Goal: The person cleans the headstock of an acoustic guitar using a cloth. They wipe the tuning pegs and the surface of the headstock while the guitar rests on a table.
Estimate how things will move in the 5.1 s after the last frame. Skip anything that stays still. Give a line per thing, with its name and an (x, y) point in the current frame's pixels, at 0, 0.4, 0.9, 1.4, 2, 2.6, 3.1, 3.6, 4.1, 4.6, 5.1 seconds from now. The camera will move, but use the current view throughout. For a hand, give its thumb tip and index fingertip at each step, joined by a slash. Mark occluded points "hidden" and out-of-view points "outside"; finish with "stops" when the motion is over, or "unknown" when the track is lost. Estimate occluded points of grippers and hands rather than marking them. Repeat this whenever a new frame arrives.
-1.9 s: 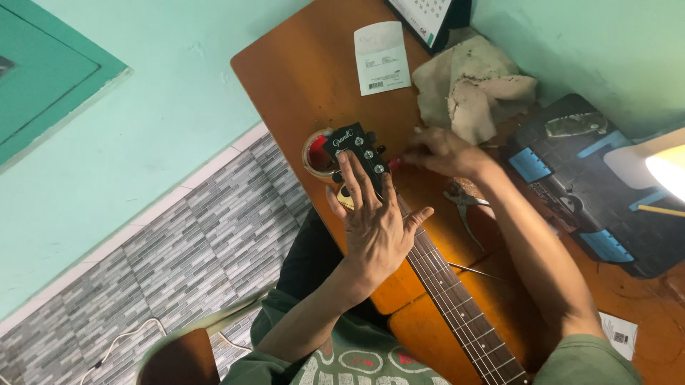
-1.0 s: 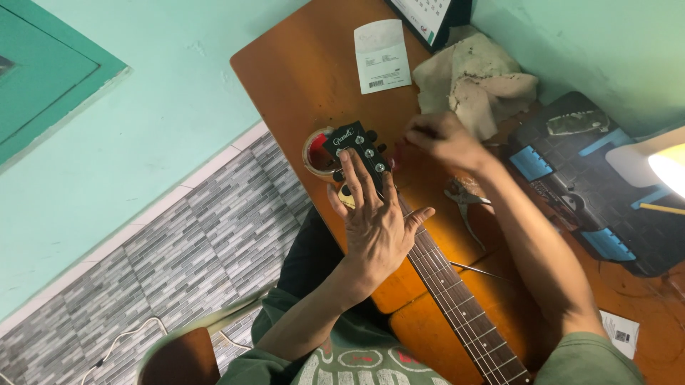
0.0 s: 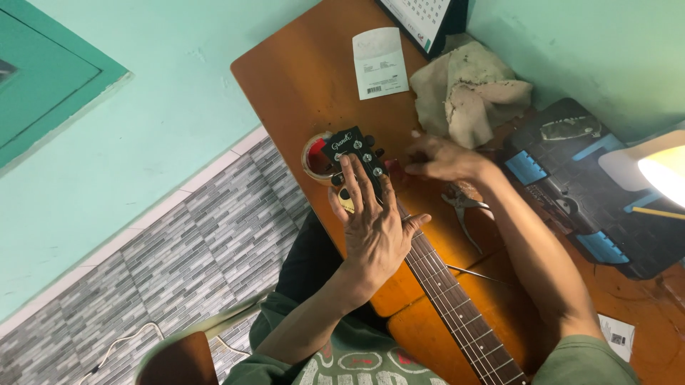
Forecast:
acoustic guitar: (442, 289) (445, 288) (445, 287) (448, 288) (450, 286) (455, 292) (454, 291) (458, 293) (458, 293) (464, 295) (464, 296)
red string winder: (399, 168) (403, 172) (396, 165) (397, 161) (394, 153) (398, 159) (397, 158) (403, 168) (393, 160) (398, 167) (393, 158)
left hand: (432, 213)/(384, 178) (433, 216)/(385, 175) (433, 217)/(383, 174) (434, 217)/(383, 174) (439, 247)/(395, 180) (434, 253)/(393, 201) (435, 260)/(414, 200) (439, 262)/(417, 200) (447, 263)/(418, 202) (451, 265)/(419, 201) (452, 267)/(418, 202)
right hand: (405, 153)/(405, 159) (407, 169)/(413, 176) (405, 160)/(405, 163) (406, 152)/(403, 150) (402, 138)/(395, 140) (405, 151)/(402, 157) (407, 150)/(414, 155) (412, 165)/(412, 173) (404, 146)/(398, 151) (405, 164)/(400, 159) (406, 139)/(398, 144)

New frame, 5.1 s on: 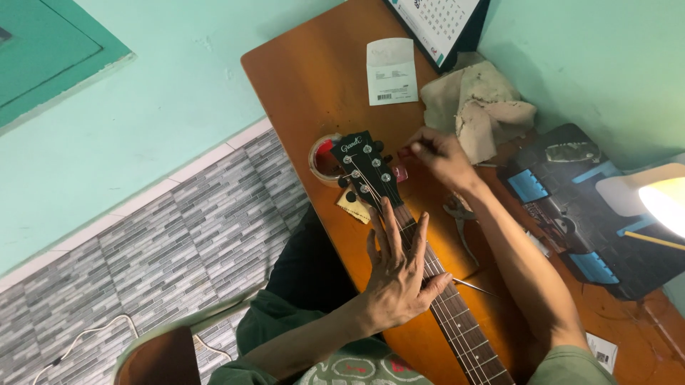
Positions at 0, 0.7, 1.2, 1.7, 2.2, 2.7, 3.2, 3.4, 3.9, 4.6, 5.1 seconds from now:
acoustic guitar: (452, 308) (453, 308) (471, 350) outside outside stops
red string winder: (400, 167) (425, 149) (427, 154) (564, 344) outside (481, 347) (432, 172) (441, 173) (415, 184) stops
purple-handled screwdriver: (458, 280) (458, 280) (458, 280) (458, 280) (458, 280) (458, 280) (458, 280) (458, 280) (458, 280) (458, 280) (410, 264)
left hand: (451, 278)/(424, 211) (454, 280)/(432, 216) (453, 284)/(437, 229) (450, 293)/(436, 238) (402, 311)/(411, 277) (362, 314)/(370, 324) (361, 309)/(376, 315) stops
right hand: (414, 149)/(406, 154) (448, 117)/(438, 133) (402, 167)/(434, 161) (553, 343)/(579, 360) outside (464, 349)/(474, 335) (436, 188)/(444, 183) (436, 179)/(442, 174) (359, 290)/(358, 284) (389, 296)/(394, 291) (398, 284)/(409, 278)

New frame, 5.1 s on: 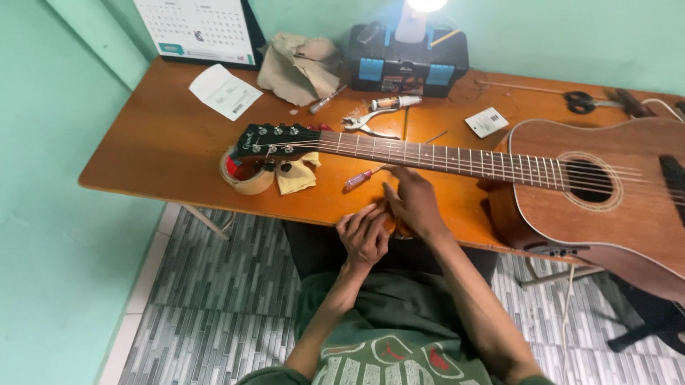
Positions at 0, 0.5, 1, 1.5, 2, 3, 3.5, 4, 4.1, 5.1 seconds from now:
purple-handled screwdriver: (372, 173) (368, 126) (363, 70) (351, 95) (365, 101) stops
right hand: (380, 190)/(382, 182) (330, 231)/(319, 229) (385, 80)/(364, 75) (354, 105)/(360, 99) (364, 153)/(380, 146) (389, 192)/(403, 201) stops

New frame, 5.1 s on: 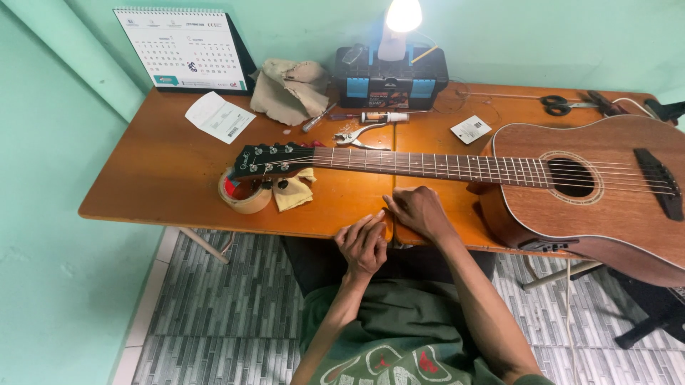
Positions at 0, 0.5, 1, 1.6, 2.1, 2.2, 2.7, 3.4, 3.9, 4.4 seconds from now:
acoustic guitar: (500, 171) (500, 171) (500, 171) (500, 171) (500, 171) (500, 171) (500, 171) (505, 172) (495, 172) (462, 171)
roll of tan tape: (245, 190) (245, 190) (245, 190) (245, 190) (245, 190) (245, 190) (245, 190) (239, 187) (239, 180) (207, 187)
yellow cloth: (293, 191) (293, 191) (293, 191) (293, 191) (293, 191) (293, 191) (293, 191) (304, 230) (265, 228) (244, 224)
left hand: (377, 233)/(386, 228) (376, 233)/(386, 228) (377, 233)/(386, 228) (379, 235)/(386, 228) (375, 234)/(386, 228) (375, 234)/(386, 228) (359, 222)/(367, 213) (275, 192)/(258, 179) (261, 186)/(218, 162) (233, 183)/(187, 160)
right hand: (386, 199)/(402, 210) (387, 198)/(403, 210) (386, 199)/(403, 211) (386, 199)/(402, 210) (386, 199)/(403, 210) (386, 199)/(403, 211) (390, 198)/(400, 206) (437, 196)/(449, 143) (444, 183)/(440, 158) (410, 179)/(405, 162)

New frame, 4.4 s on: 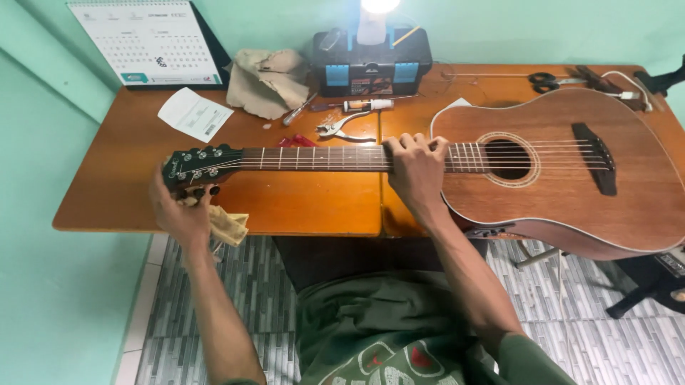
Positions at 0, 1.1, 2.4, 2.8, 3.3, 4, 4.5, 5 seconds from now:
acoustic guitar: (447, 156) (490, 162) (399, 184) stops
roll of tan tape: (184, 188) (219, 191) (266, 183) stops
yellow cloth: (227, 225) (248, 237) (209, 183) (235, 175) stops
small spray bottle: (368, 105) (368, 105) (368, 105) (369, 103) (373, 88) (373, 142) (391, 172) (390, 76)
left hand: (212, 182)/(158, 162) (246, 198)/(219, 193) (178, 148)/(182, 144) (202, 147)/(205, 142) stops
right hand: (396, 167)/(389, 149) (443, 175)/(427, 149) (447, 171)/(438, 125) (380, 109)/(387, 94) (387, 71)/(389, 72) (408, 125)/(414, 113) (384, 151)/(382, 158) (374, 91)/(380, 77)

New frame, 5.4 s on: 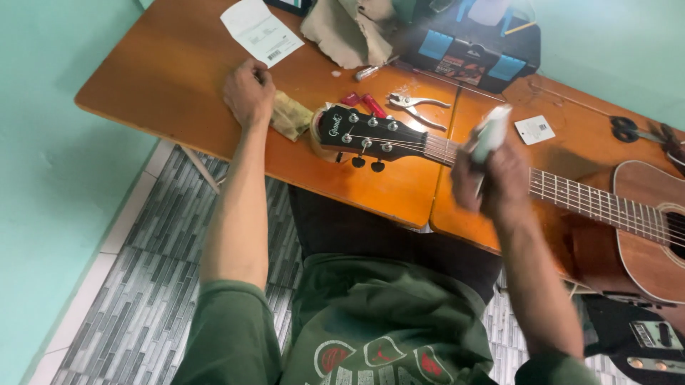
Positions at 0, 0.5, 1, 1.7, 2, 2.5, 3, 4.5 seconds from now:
small spray bottle: (488, 139) (439, 190) (422, 148) (388, 135) (363, 124) (541, 70) (489, 93) (489, 94)
clear plastic bottle cap: (486, 115) (486, 115) (486, 115) (486, 115) (486, 115) (486, 115) hidden (507, 77)
right hand: (493, 152)/(471, 146) (446, 186)/(425, 183) (410, 157)/(408, 121) (380, 148)/(369, 117) (361, 136)/(353, 106) (518, 85)/(531, 89) (480, 104)/(488, 83) (504, 84)/(497, 75)

